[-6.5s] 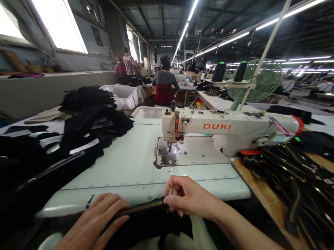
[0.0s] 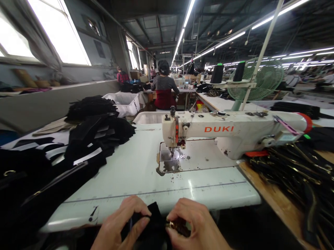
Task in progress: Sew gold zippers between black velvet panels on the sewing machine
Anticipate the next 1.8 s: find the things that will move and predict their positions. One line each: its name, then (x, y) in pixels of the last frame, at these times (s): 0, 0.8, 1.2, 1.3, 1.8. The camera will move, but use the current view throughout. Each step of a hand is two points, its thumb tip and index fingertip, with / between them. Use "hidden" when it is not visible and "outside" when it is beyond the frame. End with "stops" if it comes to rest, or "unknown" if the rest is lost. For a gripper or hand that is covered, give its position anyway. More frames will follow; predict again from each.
black velvet piece with sewn gold zipper: (154, 229) (156, 242) (157, 238) stops
left hand: (145, 216)/(145, 224) (158, 231)/(161, 239) (150, 225)/(152, 223) (149, 221)/(149, 224) (146, 216)/(146, 226)
right hand: (176, 229)/(172, 232) (166, 241)/(166, 237) (176, 232)/(173, 235) (177, 231)/(174, 235) (174, 233)/(167, 234)

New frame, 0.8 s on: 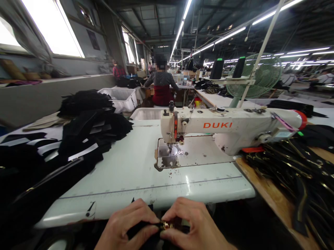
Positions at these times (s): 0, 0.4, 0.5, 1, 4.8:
left hand: (156, 224)/(159, 232) (148, 218)/(150, 217) (147, 215)/(147, 218) (144, 210)/(144, 220) unknown
right hand: (164, 234)/(164, 230) (174, 225)/(171, 228) (175, 224)/(172, 228) (172, 226)/(165, 227) (217, 179)/(218, 182)

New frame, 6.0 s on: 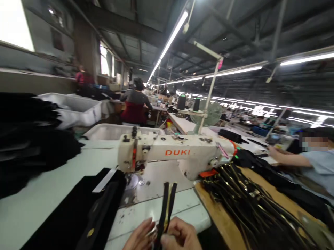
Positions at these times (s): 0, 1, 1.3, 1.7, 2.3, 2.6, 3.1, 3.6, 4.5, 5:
gold zipper on black tape: (164, 221) (132, 224) (128, 216) (129, 215) (131, 220) (130, 229) (132, 219) (131, 215) (130, 211) (130, 210)
black velvet panel with white label: (86, 212) (90, 212) (91, 212) (93, 215) (94, 219) (89, 234) (97, 217) (99, 208) (97, 204) (95, 204)
right hand: (166, 237)/(166, 239) (131, 210)/(127, 208) (129, 210)/(127, 197) (127, 209)/(126, 197) (130, 209)/(127, 200) (127, 236)/(123, 240) (131, 208)/(126, 199) (129, 210)/(127, 200) (127, 205)/(126, 197) (127, 202)/(127, 191)

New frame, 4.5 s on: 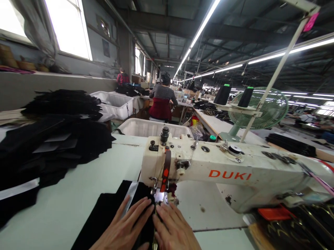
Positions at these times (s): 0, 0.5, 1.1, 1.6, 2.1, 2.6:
gold zipper on black tape: (155, 240) (155, 234) (155, 229) outside outside outside
black velvet panel with white label: (117, 222) (117, 218) (117, 214) outside outside outside
left hand: (140, 239)/(156, 209) (141, 226)/(154, 202) (141, 229)/(156, 202) outside/(154, 236) outside/(132, 249) outside
right hand: (151, 228)/(151, 216) (152, 220)/(152, 205) (155, 219)/(152, 203) outside/(158, 226) outside outside

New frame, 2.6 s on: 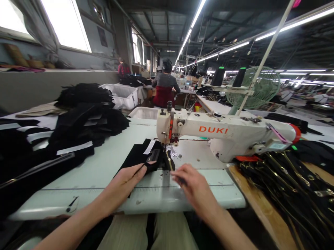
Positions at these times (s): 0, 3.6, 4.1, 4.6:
gold zipper on black tape: (171, 167) (167, 169) (165, 177) (165, 174)
black velvet panel with white label: (138, 161) hidden (140, 168) (140, 164)
right hand: (174, 176)/(169, 177) (169, 152)/(169, 152) (169, 153)/(169, 154) (168, 148)/(169, 147)

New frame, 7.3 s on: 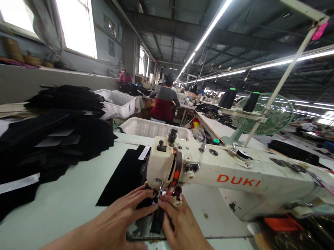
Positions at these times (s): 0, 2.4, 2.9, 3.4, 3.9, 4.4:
gold zipper on black tape: (159, 203) (155, 241) (156, 240) (155, 238) (157, 229) (157, 227)
black velvet panel with white label: (128, 181) hidden (117, 235) (116, 233) (118, 223) (121, 218)
black velvet panel with notched corner: hidden (193, 241) (193, 239) (192, 238) (192, 226) (191, 223)
right hand: (168, 214)/(156, 203) outside/(151, 227) outside/(153, 232) (164, 249)/(154, 233) (168, 234)/(157, 211) (168, 227)/(158, 207)

